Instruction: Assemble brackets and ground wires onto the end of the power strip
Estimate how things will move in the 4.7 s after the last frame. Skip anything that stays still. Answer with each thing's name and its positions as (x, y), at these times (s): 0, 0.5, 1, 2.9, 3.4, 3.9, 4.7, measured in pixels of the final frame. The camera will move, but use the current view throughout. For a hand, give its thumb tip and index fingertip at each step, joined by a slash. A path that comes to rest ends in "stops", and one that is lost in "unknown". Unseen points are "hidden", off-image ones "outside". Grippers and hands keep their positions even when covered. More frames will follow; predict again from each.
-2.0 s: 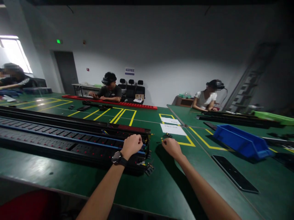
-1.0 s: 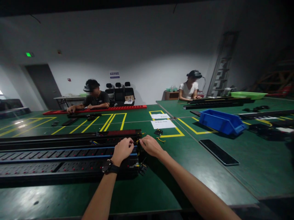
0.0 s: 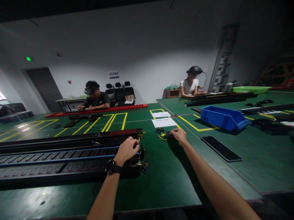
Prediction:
dark gray end bracket: hidden hidden hidden hidden (167, 131) (173, 133) (175, 131)
left hand: (138, 145)/(139, 145) (141, 147)/(140, 150) (140, 148)/(140, 150) (136, 141)/(138, 142) (139, 142)/(142, 145) (140, 144)/(141, 144) (144, 146)/(146, 145)
right hand: (172, 132)/(171, 133) (170, 134)/(170, 135) (151, 135)/(149, 135) unknown

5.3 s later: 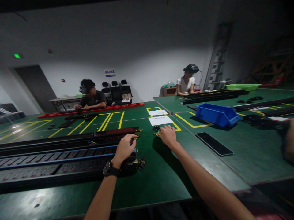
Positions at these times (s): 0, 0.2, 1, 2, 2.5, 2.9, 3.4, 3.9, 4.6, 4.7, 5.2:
flat black end bracket: hidden hidden hidden hidden hidden hidden hidden hidden hidden (143, 136) (155, 135)
left hand: (136, 140)/(139, 137) (134, 140)/(137, 137) (133, 140)/(136, 137) (132, 140)/(136, 138) (132, 141)/(136, 138) (132, 140)/(136, 138) (130, 141)/(134, 138) (128, 142)/(131, 139) stops
right hand: (160, 131)/(159, 133) (144, 146)/(142, 145) (147, 149)/(146, 147) (138, 157)/(135, 160) (138, 153)/(133, 160) (148, 141)/(152, 147) (142, 134)/(141, 130) (136, 135)/(135, 136) (147, 136)/(145, 136) (145, 139)/(143, 136) (159, 140)/(158, 139)

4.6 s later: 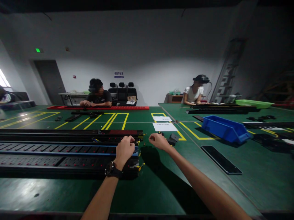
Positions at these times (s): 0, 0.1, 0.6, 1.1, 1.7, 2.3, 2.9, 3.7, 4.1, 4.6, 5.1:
flat black end bracket: hidden (146, 141) (159, 141) stops
left hand: (131, 144)/(134, 142) (131, 144)/(134, 142) (132, 144)/(134, 142) (134, 144)/(132, 145) (133, 146)/(132, 149) stops
right hand: (151, 140)/(149, 140) (148, 143)/(146, 140) (163, 146)/(162, 145) unknown

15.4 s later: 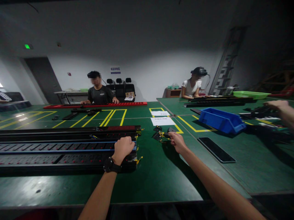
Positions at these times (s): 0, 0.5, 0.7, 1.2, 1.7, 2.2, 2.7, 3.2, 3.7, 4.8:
left hand: (131, 143)/(130, 145) (131, 143)/(130, 145) (131, 143)/(130, 145) (131, 142)/(130, 145) (131, 142)/(130, 145) (137, 143)/(136, 145) (146, 164)/(144, 165) (145, 163)/(143, 165) (145, 162)/(143, 164) (142, 159)/(140, 162)
right hand: (168, 134)/(170, 135) (168, 134)/(170, 135) (168, 134)/(171, 135) (168, 134)/(170, 135) (168, 134)/(170, 135) (167, 134)/(170, 135) (167, 134)/(170, 135) (167, 135)/(170, 135) (167, 135)/(169, 135) (175, 131)/(174, 130)

